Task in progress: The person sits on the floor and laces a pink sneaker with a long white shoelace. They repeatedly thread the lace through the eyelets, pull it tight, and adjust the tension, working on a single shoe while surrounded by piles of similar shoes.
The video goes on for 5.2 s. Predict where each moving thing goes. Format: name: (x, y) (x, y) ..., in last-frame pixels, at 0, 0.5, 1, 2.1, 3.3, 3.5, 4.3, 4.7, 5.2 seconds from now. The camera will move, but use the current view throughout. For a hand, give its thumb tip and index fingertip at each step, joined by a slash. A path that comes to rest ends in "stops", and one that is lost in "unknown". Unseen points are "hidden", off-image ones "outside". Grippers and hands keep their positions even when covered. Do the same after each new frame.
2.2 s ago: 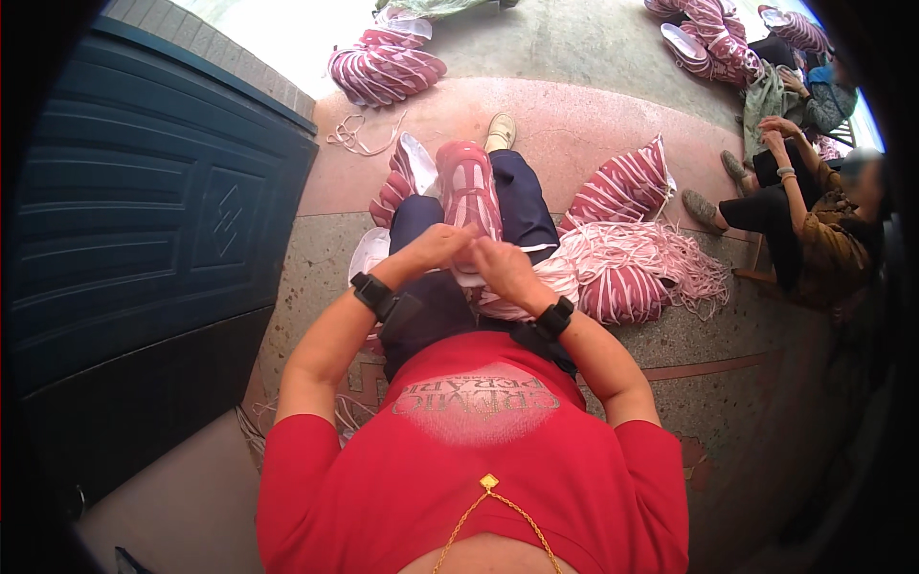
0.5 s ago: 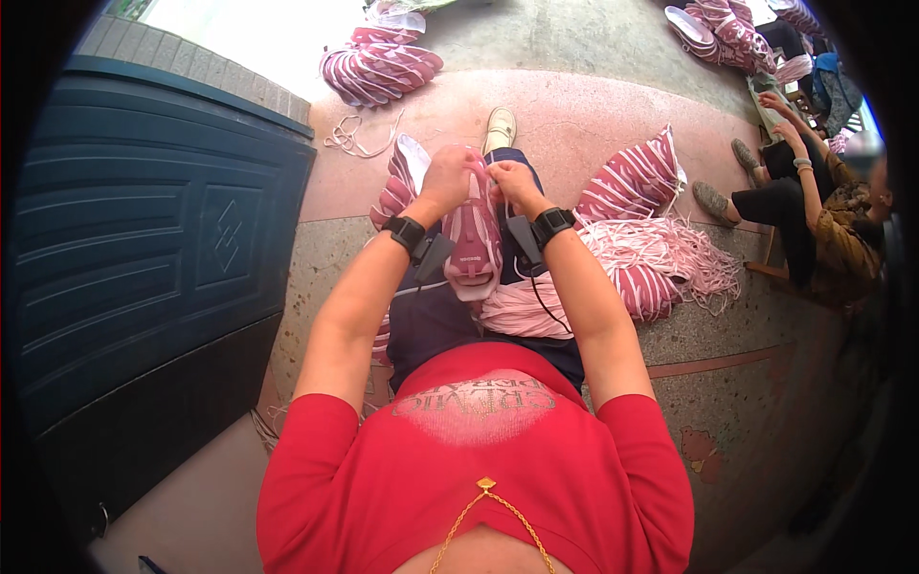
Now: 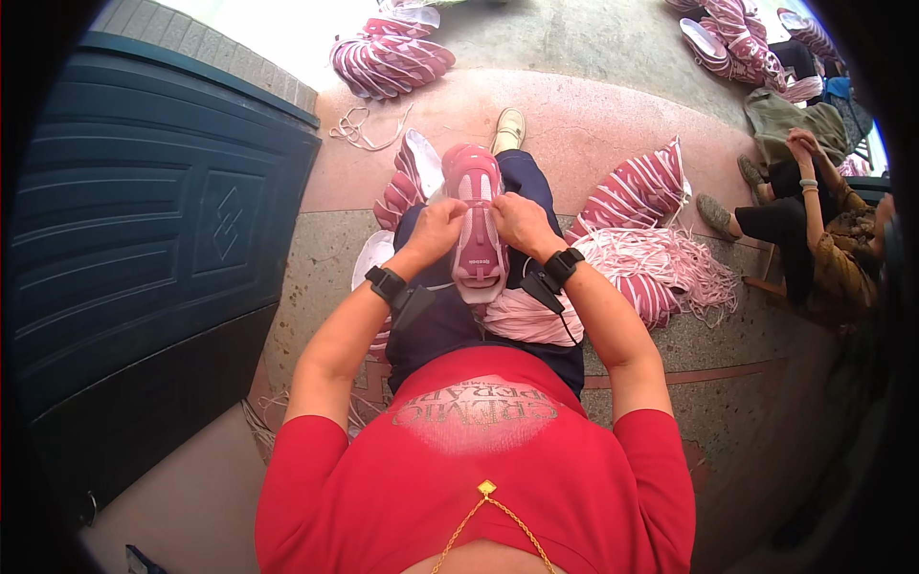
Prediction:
long pale pink-white shoelace: (477, 205) (477, 205) (480, 205) (474, 195) (432, 301) (462, 259) (488, 203) stops
left hand: (462, 215)/(462, 206) (463, 211)/(464, 199) (464, 212)/(466, 201) (466, 203)/(471, 187) (123, 363)/(121, 357) (161, 251)/(160, 248) (487, 205)/(490, 210) (483, 204)/(487, 209) (490, 210)/(481, 212)

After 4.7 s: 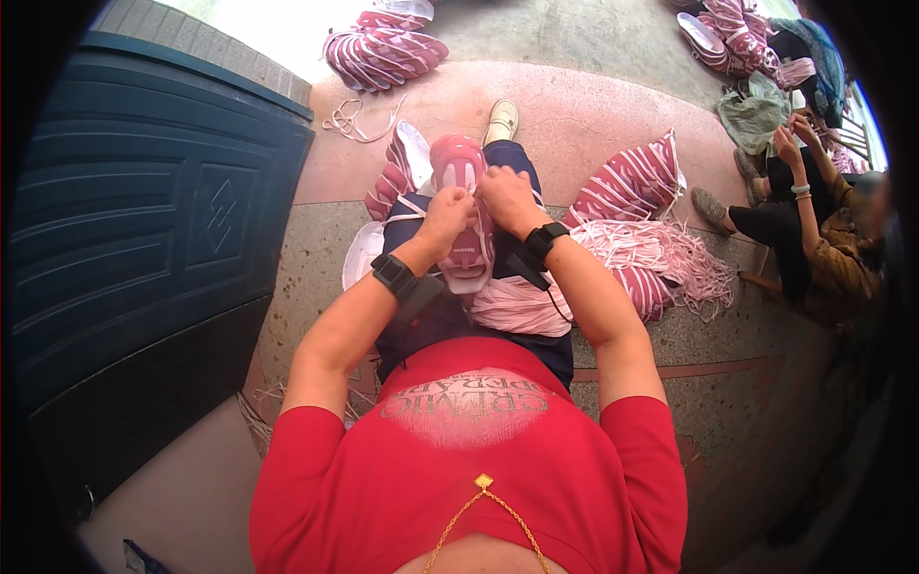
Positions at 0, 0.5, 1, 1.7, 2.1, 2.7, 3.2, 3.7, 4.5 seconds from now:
long pale pink-white shoelace: (472, 194) (477, 190) (481, 190) (443, 208) (460, 186) (458, 194) (454, 189) (463, 206) (458, 199)
left hand: (471, 192)/(475, 197) (479, 199)/(470, 201) (478, 206)/(475, 203) (430, 222)/(432, 207) (442, 197)/(439, 202) (461, 210)/(450, 203) (450, 208)/(451, 199) (479, 266)/(482, 260) (456, 214)/(461, 206)
right hand: (483, 193)/(486, 190) (482, 208)/(488, 199) (487, 208)/(487, 203) (455, 211)/(459, 204) (470, 181)/(484, 186) (475, 199)/(477, 210) (457, 206)/(466, 205) (504, 228)/(495, 239) (462, 208)/(456, 207)

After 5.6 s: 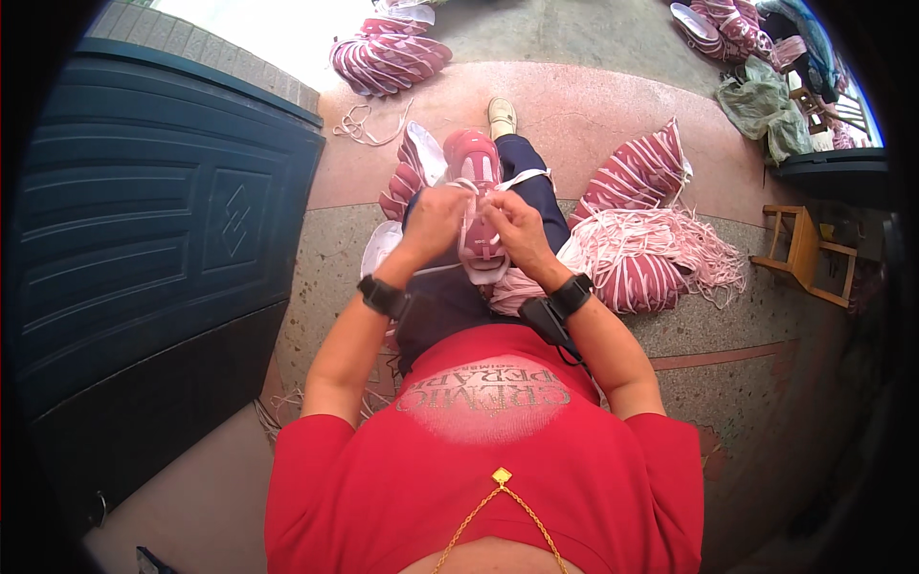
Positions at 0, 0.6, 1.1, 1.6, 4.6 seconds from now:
long pale pink-white shoelace: (475, 192) (483, 193) (484, 193) (493, 185) (475, 188)
left hand: (468, 203)/(471, 194) (472, 193)/(468, 185) (475, 192)/(472, 182) (483, 184)/(483, 179) (168, 261)/(168, 271)
right hand: (487, 208)/(481, 207) (500, 219)/(492, 220) (507, 232)/(498, 236) unknown

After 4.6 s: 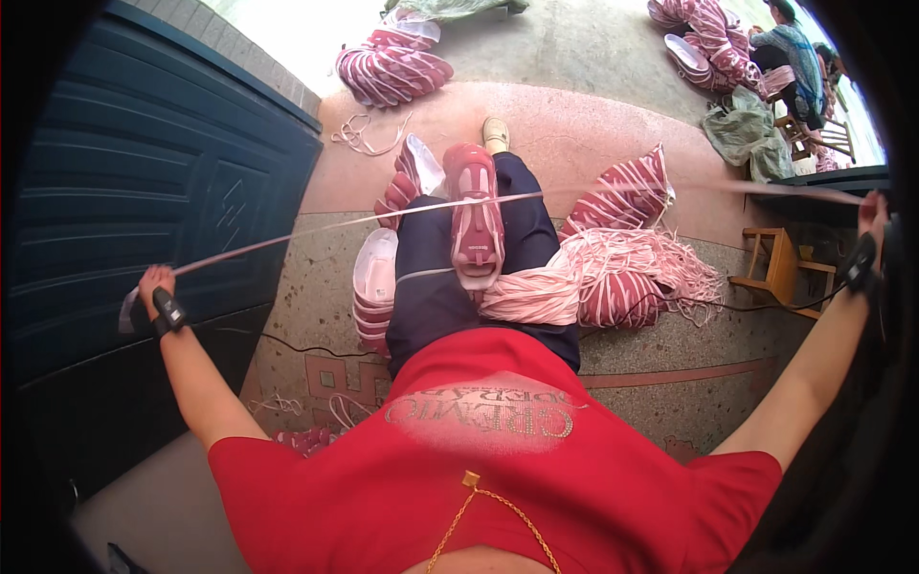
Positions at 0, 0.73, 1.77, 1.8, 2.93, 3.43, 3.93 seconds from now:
long pale pink-white shoelace: (475, 201) (484, 202) (484, 203) (485, 203) (508, 203) (502, 188) (505, 202)
left hand: (162, 220)/(161, 230) (470, 208)/(473, 213) (467, 205)/(461, 208) (467, 205)/(461, 208) (507, 196)/(508, 173) (509, 177)/(508, 172) (482, 203)/(475, 196)

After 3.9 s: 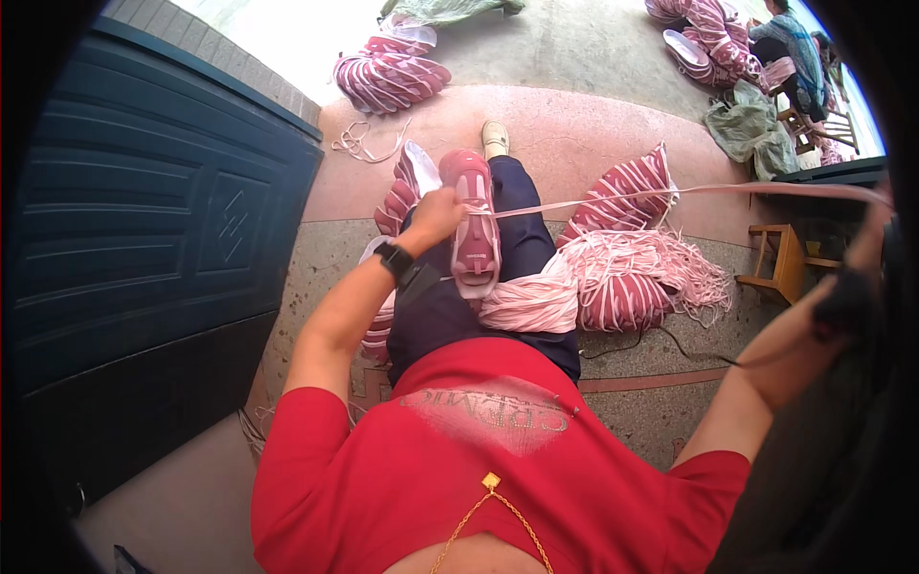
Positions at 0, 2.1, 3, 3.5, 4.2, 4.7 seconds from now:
left hand: (467, 211)/(460, 204) (242, 145)/(235, 162) (451, 232)/(457, 231) (445, 224)/(441, 231) (455, 239)/(448, 232) (473, 218)/(470, 209)
right hand: (818, 127)/(811, 120) (884, 225)/(884, 229) (499, 224)/(500, 224) (497, 225)/(495, 223) (495, 235)/(496, 228) (485, 238)/(483, 231)

